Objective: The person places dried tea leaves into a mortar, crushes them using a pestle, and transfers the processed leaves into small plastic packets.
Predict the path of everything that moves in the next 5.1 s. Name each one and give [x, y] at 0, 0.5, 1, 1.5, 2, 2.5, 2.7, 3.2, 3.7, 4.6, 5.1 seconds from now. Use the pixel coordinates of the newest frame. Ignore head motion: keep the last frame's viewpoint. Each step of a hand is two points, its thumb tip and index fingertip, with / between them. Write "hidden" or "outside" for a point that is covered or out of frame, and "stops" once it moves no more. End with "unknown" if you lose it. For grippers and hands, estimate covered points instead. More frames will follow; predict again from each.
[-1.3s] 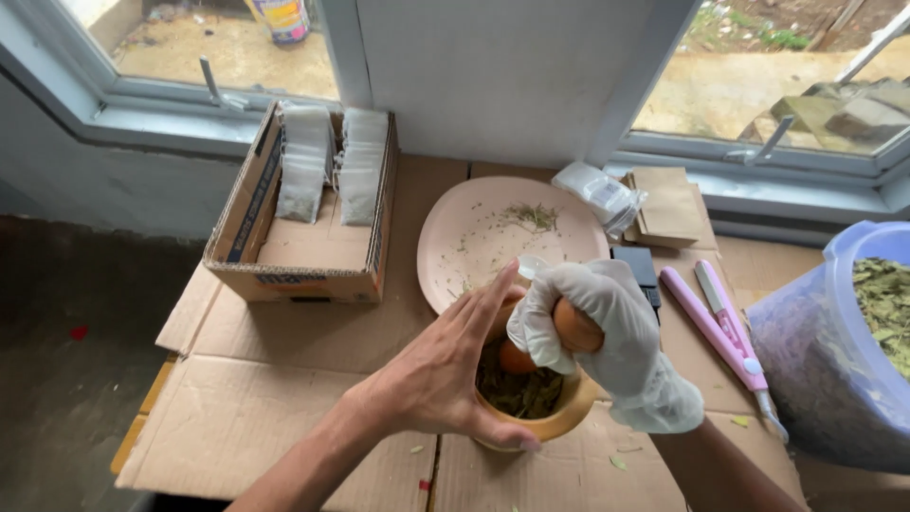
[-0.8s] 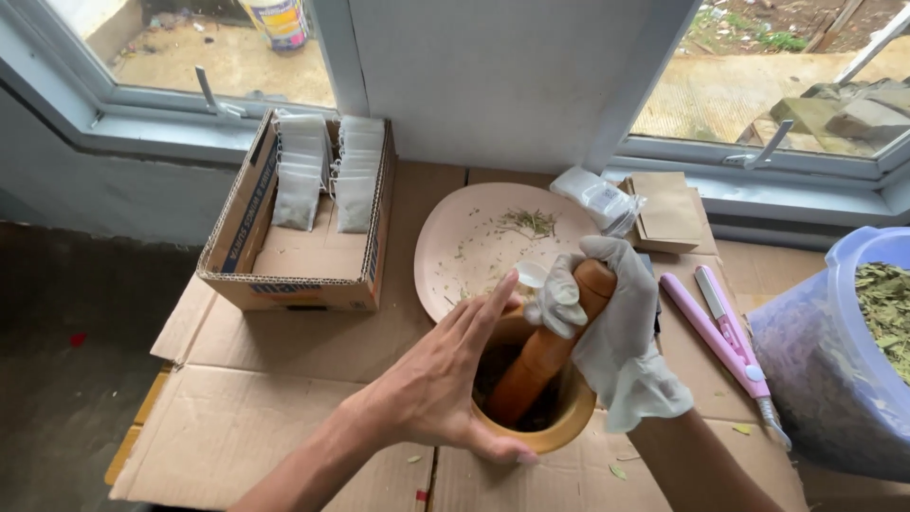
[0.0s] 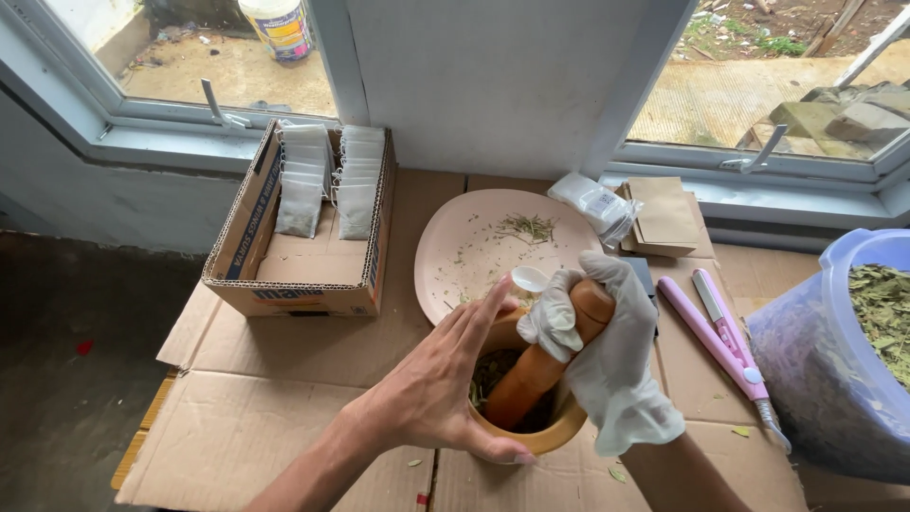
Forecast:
wooden pestle: [542, 358] [545, 346] [510, 377] [547, 355] [537, 367] [546, 362] [545, 379] [533, 347] [504, 403] [540, 365] [532, 354]
left hand: [525, 462]/[508, 276] [525, 462]/[507, 276] [527, 463]/[530, 315] [525, 462]/[499, 271] [527, 456]/[495, 271] [526, 456]/[492, 275] [525, 453]/[494, 277] [528, 455]/[506, 276] [511, 449]/[502, 281] [523, 462]/[507, 280] [521, 465]/[511, 283]
right hand: [587, 258]/[591, 320] [596, 281]/[561, 346] [487, 309]/[480, 356] [566, 258]/[569, 317] [553, 301]/[533, 355] [577, 311]/[560, 359] [550, 363]/[533, 387] [586, 252]/[579, 310] [470, 405]/[506, 434] [523, 314]/[516, 380] [582, 280]/[566, 333]

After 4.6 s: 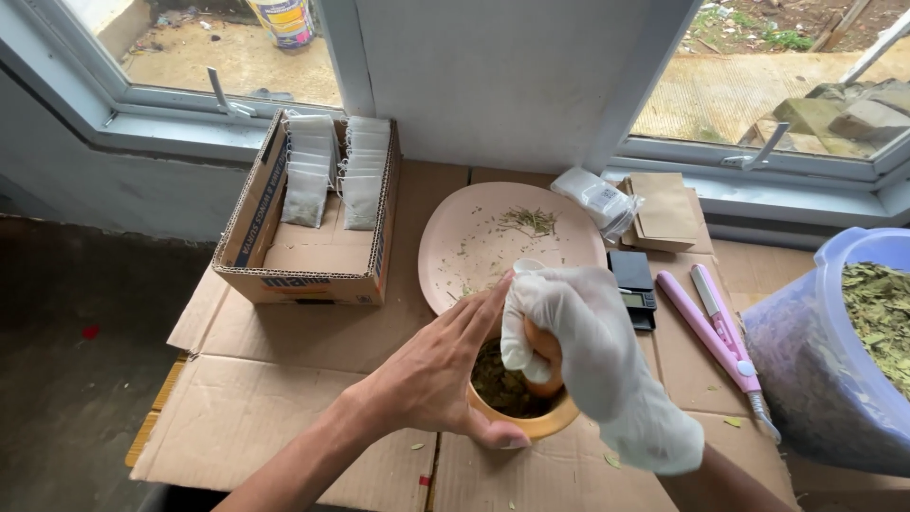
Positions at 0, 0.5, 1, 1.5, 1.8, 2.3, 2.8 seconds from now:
wooden pestle: [542, 356] [534, 345] [527, 363] [547, 333] [532, 356] [532, 339] [548, 330]
right hand: [526, 307]/[519, 370] [583, 276]/[567, 326] [512, 324]/[532, 380] [576, 261]/[563, 312] [521, 277]/[524, 332] [550, 287]/[555, 339] [631, 252]/[600, 306]

